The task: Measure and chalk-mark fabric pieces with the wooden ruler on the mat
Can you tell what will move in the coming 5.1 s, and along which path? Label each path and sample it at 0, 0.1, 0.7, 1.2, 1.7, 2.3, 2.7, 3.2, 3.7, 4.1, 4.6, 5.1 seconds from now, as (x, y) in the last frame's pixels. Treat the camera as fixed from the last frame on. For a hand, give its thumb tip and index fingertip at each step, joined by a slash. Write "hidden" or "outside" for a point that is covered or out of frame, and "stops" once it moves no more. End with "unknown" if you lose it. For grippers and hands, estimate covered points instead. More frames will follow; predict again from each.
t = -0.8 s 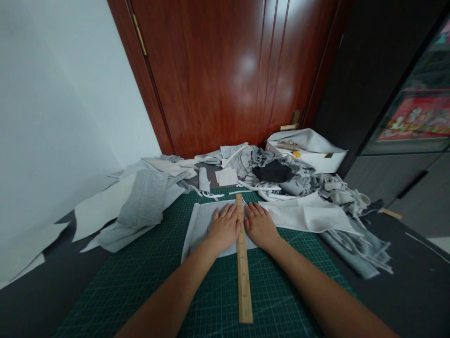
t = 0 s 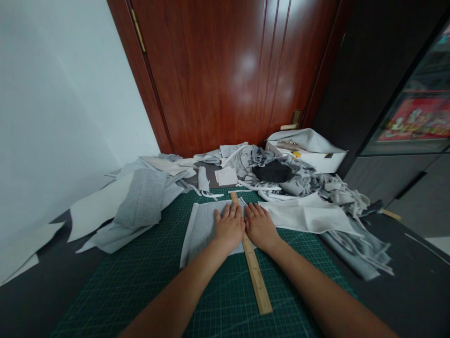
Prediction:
small pink tailor's chalk: hidden hidden outside outside (247, 205) (240, 200) (241, 197) (239, 197) (240, 202) hidden hidden hidden
right hand: (246, 218)/(245, 207) (248, 218)/(245, 208) (251, 230)/(242, 230) outside (243, 206)/(248, 209) (240, 199)/(241, 201) (242, 198)/(241, 199) (241, 196)/(241, 198) (242, 200)/(242, 203) (244, 204)/(244, 207) (249, 214)/(246, 217) (254, 232)/(251, 235)

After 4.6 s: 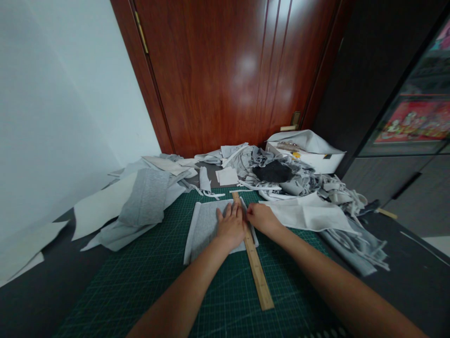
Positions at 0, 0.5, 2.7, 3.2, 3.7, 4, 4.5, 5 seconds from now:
small pink tailor's chalk: hidden hidden hidden hidden (291, 181) (247, 195) (244, 200) (241, 197)
right hand: (250, 213)/(248, 216) (255, 230)/(253, 233) unknown

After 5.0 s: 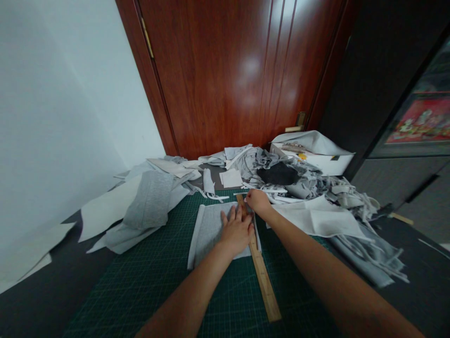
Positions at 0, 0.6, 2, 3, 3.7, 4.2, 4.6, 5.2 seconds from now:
wooden ruler: (256, 256) (256, 256) (256, 253) (256, 254) (254, 253) (255, 252) (220, 219) (220, 218)
grey fabric square with curled edges: (221, 233) (221, 233) (221, 233) (221, 233) (221, 233) (223, 237) (204, 249) (202, 246)
small pink tailor's chalk: (245, 199) (245, 201) hidden hidden (262, 217) (261, 218) (265, 221) (253, 222)
left hand: (253, 225)/(253, 215) (252, 223)/(246, 208) (248, 222)/(246, 209) (248, 221)/(247, 209) (249, 221)/(247, 209) (238, 222)/(242, 213) (211, 219)/(208, 223) (200, 220)/(202, 208)
right hand: (248, 197)/(248, 199) (248, 200)/(248, 201) (255, 216)/(253, 219) (266, 245)/(261, 246) (264, 214)/(260, 214) (264, 218)/(258, 218) (268, 218)/(258, 221) (227, 285)/(224, 274)

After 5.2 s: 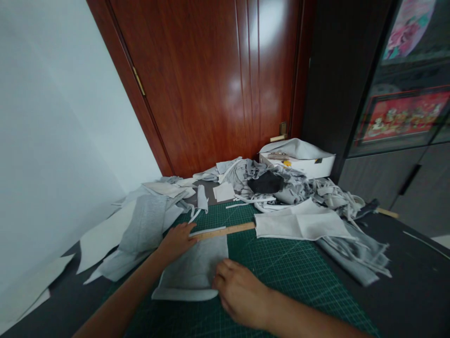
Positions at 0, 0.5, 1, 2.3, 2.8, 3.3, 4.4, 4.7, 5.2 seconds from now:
wooden ruler: (214, 234) (187, 253) (185, 253) (170, 259) (172, 257) (179, 253) (216, 235) (224, 252) (208, 252)
grey fabric square with curled edges: (195, 265) (209, 260) (206, 257) (202, 258) (203, 257) (219, 256) (227, 257) (228, 254) (222, 255)
small pink tailor's chalk: (242, 235) (233, 238) (213, 270) hidden hidden (231, 243) hidden hidden hidden
left hand: (195, 238)/(196, 226) (191, 252)/(192, 246) (189, 248)/(187, 248) (174, 255)/(172, 254) (173, 249)/(173, 254) (186, 240)/(186, 246) (217, 234)/(217, 238) (230, 239)/(228, 243) (217, 242)/(213, 244)
right hand: (219, 303)/(217, 291) (241, 246)/(233, 241) (224, 296)/(209, 277) (226, 268)/(224, 248) (235, 266)/(228, 248) (235, 267)/(227, 246) (237, 262)/(237, 246) (240, 261)/(238, 248) (237, 276)/(221, 259)

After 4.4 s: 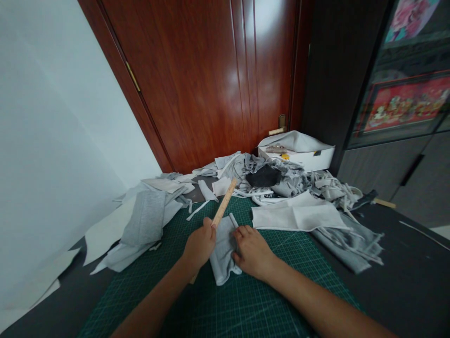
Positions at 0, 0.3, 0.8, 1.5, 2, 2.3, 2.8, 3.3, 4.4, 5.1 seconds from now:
wooden ruler: (213, 228) (220, 244) (205, 244) (223, 250) (232, 257) (233, 257) (224, 265) (226, 269) (230, 273) (230, 275)
grey fabric square with curled edges: (224, 249) (224, 246) (219, 247) (220, 246) (223, 245) (222, 243) (209, 252) (207, 255) (208, 257) (208, 258)
left hand: (214, 227)/(214, 231) (226, 231)/(225, 235) (214, 234)/(210, 237) (221, 243)/(222, 241) (219, 254)/(234, 243) (227, 251)/(237, 235) (217, 263)/(220, 244) (222, 259)/(228, 240) (228, 262)/(230, 242) (235, 268)/(234, 246)
right hand: (233, 253)/(233, 238) (236, 251)/(235, 240) (232, 265)/(217, 250) (235, 251)/(235, 249) (239, 244)/(239, 243) (247, 242)/(245, 242) (239, 243)/(233, 239) (234, 252)/(228, 249) (240, 244)/(237, 241) (240, 238)/(234, 237)

